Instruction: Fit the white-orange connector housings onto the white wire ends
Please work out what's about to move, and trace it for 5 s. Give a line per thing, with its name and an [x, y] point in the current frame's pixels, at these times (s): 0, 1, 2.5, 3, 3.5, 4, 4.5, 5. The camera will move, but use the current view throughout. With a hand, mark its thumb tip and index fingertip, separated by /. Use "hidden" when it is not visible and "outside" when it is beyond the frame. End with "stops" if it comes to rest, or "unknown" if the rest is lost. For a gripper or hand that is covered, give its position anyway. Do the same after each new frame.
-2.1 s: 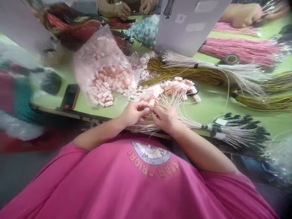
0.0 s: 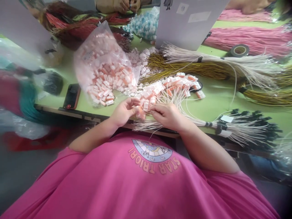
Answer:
white-orange connector housing: hidden hidden hidden hidden hidden hidden [121, 81] [129, 112]
left hand: [143, 109]/[139, 104] [145, 112]/[145, 107] [145, 111]/[144, 107] [142, 110]/[145, 104] [129, 108]/[130, 102] [120, 101]/[124, 98] [122, 90]/[125, 87] [131, 110]/[129, 111]
right hand: [152, 111]/[150, 115] [153, 110]/[153, 116] [178, 90]/[174, 94] [153, 131]/[147, 120] [151, 126]/[151, 119] [149, 125]/[149, 123] [152, 110]/[158, 116] [148, 121]/[148, 123]

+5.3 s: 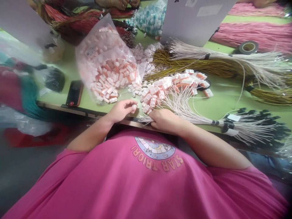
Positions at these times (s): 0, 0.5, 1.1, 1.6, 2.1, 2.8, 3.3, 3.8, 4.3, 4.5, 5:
white-orange connector housing: [134, 108] [145, 111] [145, 111] [148, 113] hidden hidden hidden hidden hidden hidden hidden
white-orange connector housing: hidden hidden hidden hidden [116, 86] [144, 106] [146, 109] [147, 109] [146, 109] [146, 110] [150, 111]
left hand: [136, 108]/[137, 104] [149, 113]/[149, 108] [150, 114]/[148, 108] [151, 116]/[153, 111] [120, 94]/[122, 88] [147, 109]/[148, 100] [150, 113]/[149, 106] [152, 112]/[149, 108] [152, 112]/[149, 107] [152, 112]/[149, 108] [154, 115]/[154, 109]
right hand: [154, 120]/[153, 122] [155, 112]/[155, 114] [154, 111]/[154, 113] [153, 112]/[153, 114] [152, 109]/[155, 112] [156, 111]/[153, 111] [157, 109]/[157, 111] [155, 109]/[158, 112] [156, 108]/[158, 111] [156, 107]/[158, 111] [154, 110]/[153, 111]

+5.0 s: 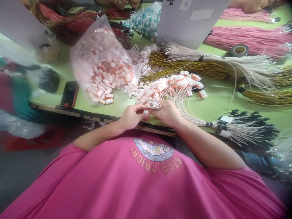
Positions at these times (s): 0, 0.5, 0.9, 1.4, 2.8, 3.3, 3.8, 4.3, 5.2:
white-orange connector housing: hidden hidden [109, 99] [132, 107] [142, 111] [144, 112] hidden hidden hidden
white-orange connector housing: hidden hidden hidden [111, 96] [111, 96] [111, 96] [119, 99] [129, 102] [144, 110]
left hand: [149, 115]/[150, 110] [121, 101]/[123, 99] [112, 103]/[114, 98] [130, 103]/[131, 101] [147, 113]/[144, 109] [149, 115]/[146, 110] [127, 104]/[127, 99] [131, 104]/[131, 100] [150, 113]/[147, 108]
right hand: [150, 111]/[149, 112] [151, 107]/[154, 110] [152, 108]/[156, 111] [153, 109]/[154, 111] [150, 108]/[151, 113] [148, 111]/[150, 114] [149, 110]/[149, 110] [153, 110]/[154, 112] [151, 108]/[153, 112]

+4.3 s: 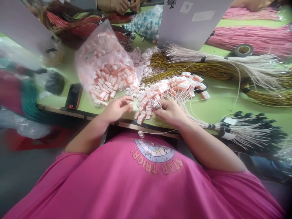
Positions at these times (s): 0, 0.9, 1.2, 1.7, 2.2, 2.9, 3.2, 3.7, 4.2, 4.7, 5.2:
white-orange connector housing: [130, 104] [145, 112] [146, 113] [145, 114] hidden hidden hidden hidden hidden hidden hidden
white-orange connector housing: hidden hidden hidden hidden [111, 91] [142, 107] [144, 109] [145, 110] [145, 110] [147, 112] hidden
left hand: [132, 106]/[133, 102] [152, 115]/[149, 110] [152, 115]/[150, 112] [150, 117]/[149, 115] [117, 96]/[116, 95] [144, 113]/[148, 104] [149, 112]/[148, 106] [150, 114]/[150, 108] [152, 114]/[151, 107] [152, 115]/[152, 112] [118, 99]/[119, 96]

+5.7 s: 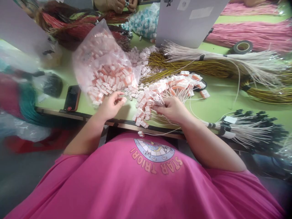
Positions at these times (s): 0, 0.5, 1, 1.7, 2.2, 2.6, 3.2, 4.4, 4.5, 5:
white-orange connector housing: [123, 99] [136, 114] [146, 113] [148, 113] [147, 112] [148, 112] hidden hidden hidden hidden
white-orange connector housing: hidden hidden hidden hidden hidden hidden hidden [121, 93] [127, 96] [145, 110]
left hand: [125, 101]/[124, 96] [142, 118]/[137, 113] [154, 116]/[152, 110] [152, 116]/[153, 113] [152, 114]/[151, 115] [151, 115]/[151, 116] [107, 77]/[103, 71] [124, 95]/[124, 94] [128, 98]/[129, 99] [148, 109]/[147, 107]
right hand: [153, 107]/[162, 112] [154, 117]/[154, 120] [154, 112]/[155, 117] [155, 112]/[154, 115] [156, 111]/[157, 115] [155, 112]/[154, 116] [154, 110]/[157, 114] [155, 110]/[159, 114] [155, 111]/[159, 114] [155, 109]/[162, 114]

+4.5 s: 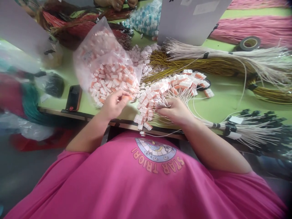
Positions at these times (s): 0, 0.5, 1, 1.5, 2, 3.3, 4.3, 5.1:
white-orange connector housing: [128, 96] [147, 110] [147, 110] [149, 113] hidden hidden hidden hidden
white-orange connector housing: hidden hidden hidden hidden hidden [144, 108] [145, 114] [148, 114]
left hand: [130, 98]/[130, 99] [150, 109]/[148, 107] [153, 112]/[151, 107] [155, 115]/[152, 112] [125, 101]/[128, 99] [149, 108]/[148, 105] [151, 117]/[149, 112] [153, 116]/[149, 114]
right hand: [157, 111]/[161, 114] [157, 109]/[164, 114] [154, 110]/[160, 115] [154, 112]/[158, 116] [155, 108]/[157, 111] [155, 111]/[156, 110] [155, 116]/[156, 119] [157, 114]/[159, 117]

